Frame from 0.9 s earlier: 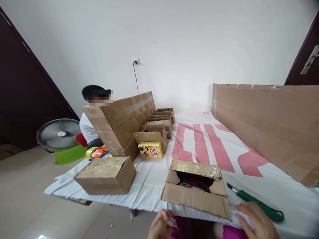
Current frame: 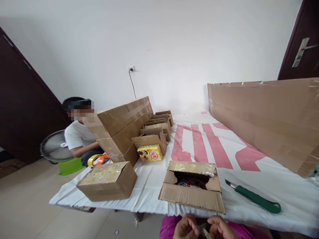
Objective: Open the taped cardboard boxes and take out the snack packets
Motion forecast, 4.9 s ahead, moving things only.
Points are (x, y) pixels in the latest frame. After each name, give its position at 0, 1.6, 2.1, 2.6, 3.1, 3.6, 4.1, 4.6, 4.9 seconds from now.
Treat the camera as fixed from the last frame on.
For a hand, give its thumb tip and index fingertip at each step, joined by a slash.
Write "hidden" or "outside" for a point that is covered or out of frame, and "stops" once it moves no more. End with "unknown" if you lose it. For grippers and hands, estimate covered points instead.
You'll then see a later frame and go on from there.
green utility knife: (254, 197) (254, 197) (254, 197) (248, 194) (206, 164) (193, 165) (189, 166) (188, 167) (189, 170)
left hand: (198, 229)/(195, 233) (160, 203)/(157, 211) (171, 175)/(174, 158) (171, 173)/(171, 166) stops

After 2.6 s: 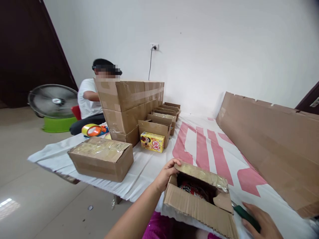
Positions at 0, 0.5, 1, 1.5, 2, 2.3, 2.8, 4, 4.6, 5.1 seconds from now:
green utility knife: (246, 216) (223, 177) (206, 173) (201, 172) (200, 173) (203, 177) (202, 177) (198, 173) (198, 172) (201, 175)
left hand: (179, 172)/(179, 165) (178, 173)/(179, 166) (179, 173)/(179, 166) (179, 174)/(180, 166) (180, 173)/(180, 166) (180, 173)/(180, 166) (179, 174)/(180, 167) (178, 172)/(181, 162) (184, 178)/(185, 162) (181, 160)/(182, 160)
right hand: (243, 217)/(239, 205) (233, 182)/(220, 174) (212, 177)/(200, 175) (208, 178)/(195, 175) (205, 179)/(193, 175) (209, 179)/(198, 178) (208, 181)/(196, 177) (201, 176)/(191, 171) (202, 173)/(193, 169) (207, 180)/(196, 175)

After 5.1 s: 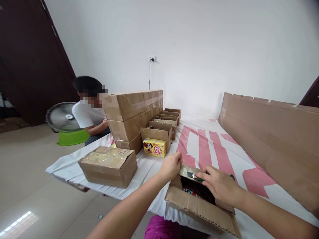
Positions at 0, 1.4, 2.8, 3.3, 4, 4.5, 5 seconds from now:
green utility knife: (200, 177) (263, 219) stops
left hand: (180, 163)/(181, 162) outside outside outside (161, 181)/(158, 180) (187, 207)/(193, 200) (182, 203)/(189, 195)
right hand: (206, 181)/(196, 177) outside outside outside outside (206, 199)/(201, 198) (203, 191)/(203, 194)

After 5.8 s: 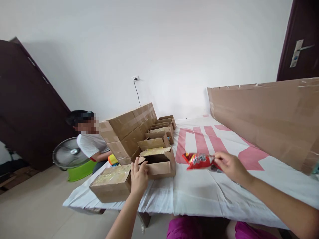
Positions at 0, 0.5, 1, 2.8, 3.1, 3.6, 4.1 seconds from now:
small cardboard box: (157, 164) (155, 164) (155, 164) (161, 144) stops
red snack packet: (198, 161) (206, 182) (198, 155) (197, 169) (201, 167) (171, 159) (160, 152)
left hand: (144, 170)/(147, 164) (197, 191)/(199, 177) (195, 155)/(193, 151) (166, 148)/(164, 146) (201, 176)/(197, 160) (167, 161)/(169, 155) (163, 161)/(157, 153)
right hand: (215, 159)/(215, 162) (215, 185)/(211, 173) (203, 156)/(201, 152) (209, 172)/(205, 168) (208, 173)/(204, 168) (208, 171)/(206, 169) (209, 172)/(207, 170)

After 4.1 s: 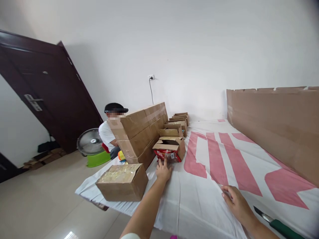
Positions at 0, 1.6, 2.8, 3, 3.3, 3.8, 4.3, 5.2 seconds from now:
small cardboard box: (122, 182) (126, 182) (204, 203) (204, 204) (203, 207) (202, 204) (201, 202) (210, 210)
green utility knife: (280, 226) (280, 226) (242, 179) (192, 181) (182, 183) (231, 190) (221, 189) (232, 176)
left hand: (171, 167)/(165, 157) (107, 175)/(103, 177) (176, 202)/(179, 198) (177, 202)/(179, 198) (177, 203)/(179, 198) (177, 202)/(180, 200) (175, 201)/(172, 190) (183, 200)/(182, 187)
right hand: (223, 192)/(221, 189) (222, 196)/(221, 194) (251, 187)/(241, 175) (209, 183)/(192, 177) (190, 188)/(180, 185) (224, 195)/(215, 197) (227, 187)/(210, 192) (242, 182)/(227, 173)

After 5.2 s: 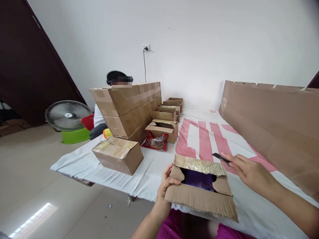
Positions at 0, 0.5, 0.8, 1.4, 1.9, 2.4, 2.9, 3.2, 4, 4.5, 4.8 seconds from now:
small cardboard box: (200, 187) (210, 186) (210, 186) (206, 186) (207, 186) (212, 192) (212, 192) (211, 191) (212, 186) stops
green utility knife: (225, 160) (247, 186) (260, 202) stops
clear tape strip: hidden hidden hidden hidden (197, 162) (198, 161) (205, 156) (226, 149) hidden hidden hidden
left hand: (176, 178)/(175, 168) (175, 188)/(177, 181) (173, 189)/(181, 178) (186, 198)/(189, 201) (186, 199)/(188, 203) (187, 177)/(193, 161) (185, 180)/(192, 171) (183, 179)/(190, 170) (191, 172)/(195, 163) (202, 206)/(206, 184) (196, 176)/(198, 171)

